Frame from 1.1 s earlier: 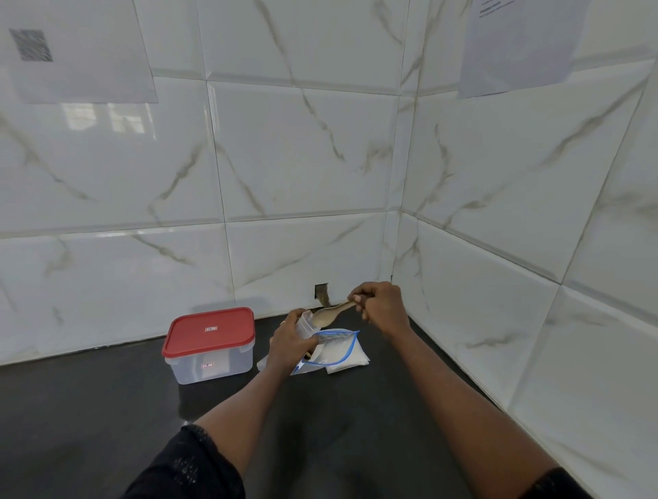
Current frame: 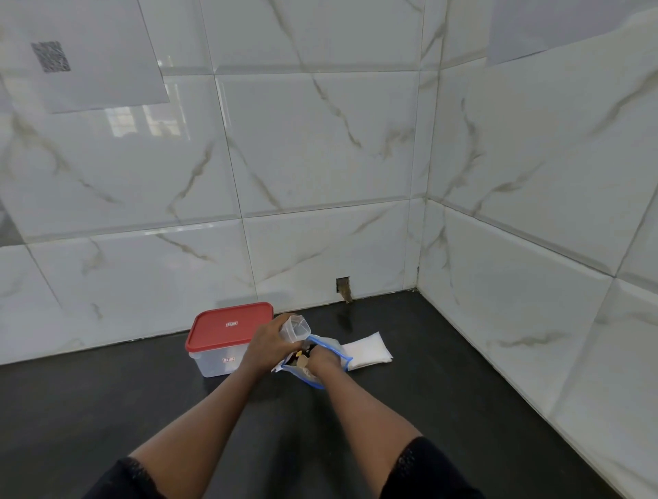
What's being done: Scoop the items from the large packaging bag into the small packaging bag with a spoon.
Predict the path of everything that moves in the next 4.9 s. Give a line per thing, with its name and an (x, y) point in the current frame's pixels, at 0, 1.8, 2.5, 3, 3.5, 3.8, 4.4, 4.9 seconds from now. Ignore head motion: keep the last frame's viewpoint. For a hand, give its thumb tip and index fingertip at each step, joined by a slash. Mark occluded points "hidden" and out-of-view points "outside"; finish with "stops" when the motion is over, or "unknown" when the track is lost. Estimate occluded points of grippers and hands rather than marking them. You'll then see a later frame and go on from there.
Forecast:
wooden spoon: (303, 357) hidden (292, 359) (293, 358) (310, 357) (320, 366) (313, 362) (349, 336)
large clear bag with blue zipper: (311, 362) (312, 359) (303, 358) (305, 359) (312, 358) (321, 362) (318, 364) (332, 344)
small clear zip bag: (295, 329) (298, 327) (286, 327) (288, 329) (307, 319) (316, 326) (308, 330) (313, 311)
left hand: (307, 342)/(299, 319) (307, 339)/(303, 316) (297, 339)/(291, 317) (301, 342)/(294, 318) (310, 334)/(311, 311) (321, 339)/(320, 315) (319, 343)/(315, 322) (321, 320)/(311, 300)

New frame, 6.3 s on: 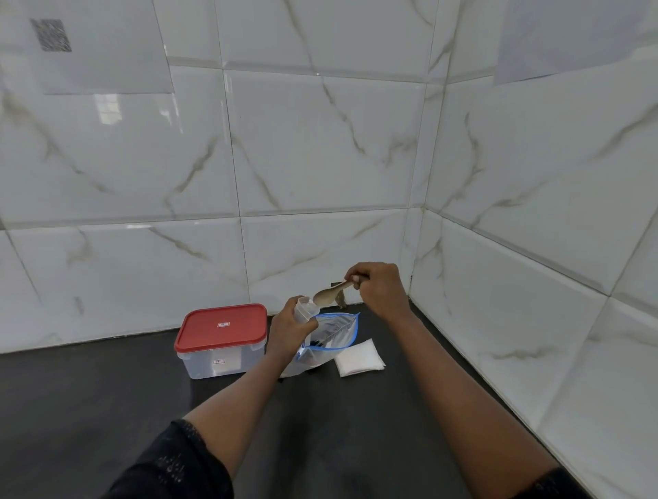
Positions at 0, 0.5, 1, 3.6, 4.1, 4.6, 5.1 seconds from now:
wooden spoon: (335, 291) (319, 334) hidden hidden (281, 349) stops
large clear bag with blue zipper: (323, 341) (308, 355) (311, 351) (298, 341) (293, 342) (294, 343) (300, 346)
small clear zip bag: (305, 311) (308, 314) (302, 322) (278, 316) (273, 316) (277, 318) (286, 319)
left hand: (315, 319)/(307, 299) (317, 324)/(313, 307) (311, 335)/(308, 313) (289, 326)/(283, 305) (289, 323)/(281, 306) (291, 325)/(284, 310) (295, 329)/(290, 310)
right hand: (362, 277)/(347, 278) (329, 341)/(316, 334) (317, 357)/(319, 347) (295, 333)/(298, 332) (284, 335)/(286, 344) (285, 333)/(290, 339) (308, 337)/(298, 335)

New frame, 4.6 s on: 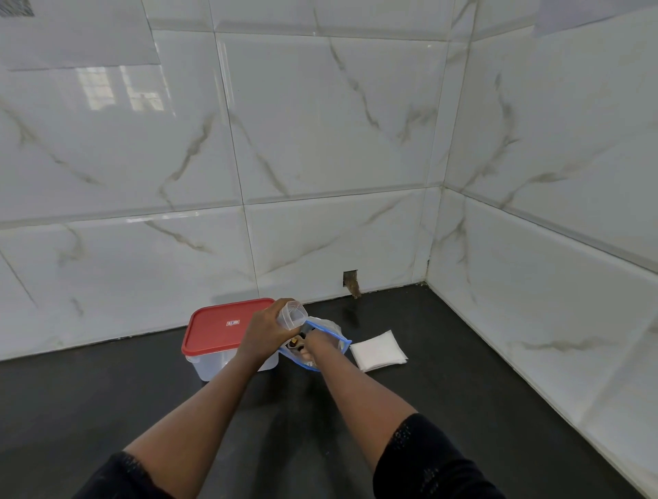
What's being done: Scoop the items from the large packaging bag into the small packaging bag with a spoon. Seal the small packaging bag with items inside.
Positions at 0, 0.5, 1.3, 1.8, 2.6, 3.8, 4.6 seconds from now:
wooden spoon: (298, 345) (303, 349) (370, 328) (346, 299) (364, 310) hidden (358, 379)
large clear bag with blue zipper: (313, 343) (318, 344) (340, 335) (343, 336) (342, 341) (337, 371) (333, 368)
small clear zip bag: (292, 316) (301, 316) (321, 306) (320, 311) (320, 314) (355, 336) (398, 330)
left hand: (308, 324)/(298, 306) (313, 327)/(305, 306) (333, 317)/(320, 290) (337, 321)/(320, 293) (336, 323)/(320, 299) (364, 358)/(357, 319) (384, 308)/(389, 307)
right hand: (301, 330)/(305, 335) (326, 334)/(315, 332) (397, 309)/(387, 312) (367, 280)/(357, 282) (392, 289)/(380, 294) (370, 334)/(371, 341) (416, 311)/(419, 313)

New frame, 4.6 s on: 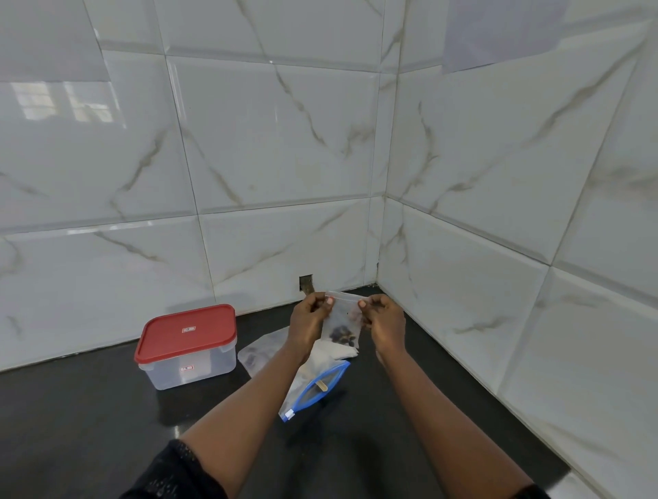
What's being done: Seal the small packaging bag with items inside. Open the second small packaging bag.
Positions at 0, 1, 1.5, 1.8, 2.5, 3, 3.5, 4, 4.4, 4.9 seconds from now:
small clear zip bag: (343, 321) (380, 333) (387, 337) (393, 339) (401, 346) (402, 349) (398, 350) (403, 354) stops
small clear zip bag: hidden hidden hidden hidden hidden hidden hidden hidden (341, 346) (348, 318)
left hand: (330, 303)/(335, 302) (371, 313)/(371, 313) (387, 321)/(383, 320) (392, 323)/(391, 321) (394, 330)/(396, 328) (393, 330)/(393, 333) (392, 327)/(392, 331) (353, 323)/(357, 317) (331, 324)/(331, 322) (352, 304)/(346, 318)
right hand: (359, 304)/(360, 305) (391, 316)/(390, 316) (397, 320)/(395, 319) (403, 322)/(397, 319) (425, 337)/(417, 331) (423, 341)/(418, 338) (416, 349)/(413, 347) (392, 334)/(387, 333) (349, 351)/(355, 346) (356, 323)/(356, 321)

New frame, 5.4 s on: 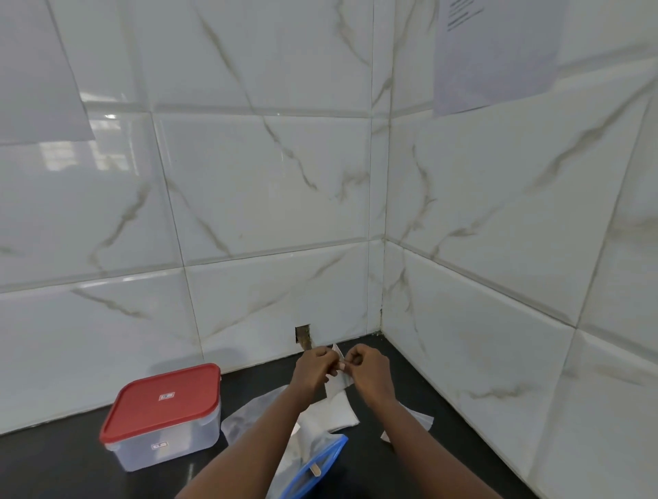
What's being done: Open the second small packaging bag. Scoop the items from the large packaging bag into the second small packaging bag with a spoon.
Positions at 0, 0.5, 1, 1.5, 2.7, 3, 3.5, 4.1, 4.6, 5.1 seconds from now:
wooden spoon: (314, 468) (314, 468) (314, 468) (314, 468) (277, 436) (269, 429) (258, 426) (261, 425) (244, 429) (251, 423)
large clear bag with blue zipper: (292, 440) (292, 440) (292, 440) (292, 440) (277, 445) (271, 423) (270, 417) stops
small clear zip bag: (337, 372) (321, 384) (311, 393) (304, 392) (289, 414) (258, 382) (253, 381) (252, 386) (240, 388) (244, 386)
left hand: (334, 356)/(340, 366) (312, 371)/(318, 383) (310, 373)/(307, 388) (313, 416)/(312, 364) (302, 426)/(288, 390) (270, 396)/(257, 367) (265, 391)/(253, 365) (264, 399)/(252, 363) (258, 400)/(242, 367) (258, 396)/(243, 367)
right hand: (340, 361)/(343, 364) (328, 376)/(326, 372) (306, 390)/(308, 381) (310, 396)/(308, 376) (294, 479)/(294, 472) (287, 430)/(285, 418) (274, 417)/(276, 411) (269, 418)/(279, 404) (251, 416)/(264, 405) (258, 416)/(264, 408)

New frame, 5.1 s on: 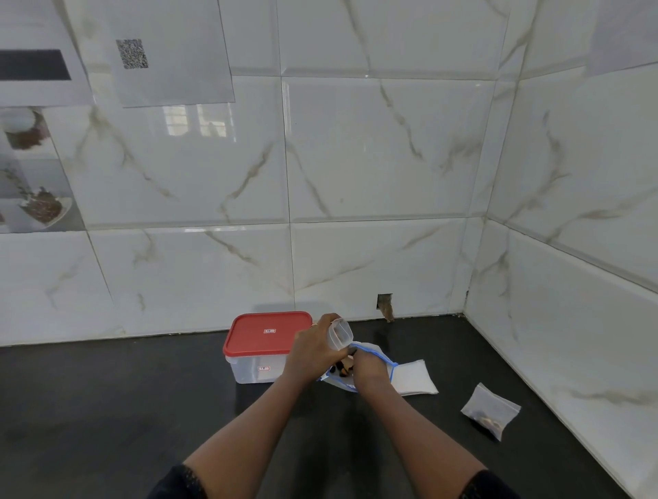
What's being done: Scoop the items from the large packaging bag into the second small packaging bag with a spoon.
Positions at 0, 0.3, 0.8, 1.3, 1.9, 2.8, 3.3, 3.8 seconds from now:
wooden spoon: (347, 365) (346, 368) (343, 366) (338, 364) (341, 370) (327, 363) (330, 358) (336, 364)
large clear bag with blue zipper: (356, 367) (354, 369) (350, 369) (349, 365) (352, 366) (342, 362) (346, 361) (352, 367)
small clear zip bag: (340, 333) (338, 335) (332, 335) (332, 334) (333, 333) (325, 329) (328, 329) (333, 331)
left hand: (353, 345)/(340, 317) (352, 345)/(337, 318) (345, 345)/(331, 320) (342, 344)/(334, 318) (343, 344)/(337, 319) (341, 341)/(331, 318) (343, 340)/(335, 317) (346, 345)/(333, 314)
right hand: (347, 363)/(351, 358) (348, 358)/(347, 360) (335, 369)/(347, 362) (341, 356)/(338, 355) (347, 353)/(345, 354) (337, 349)/(340, 357) (336, 345)/(335, 351) (348, 350)/(343, 350)

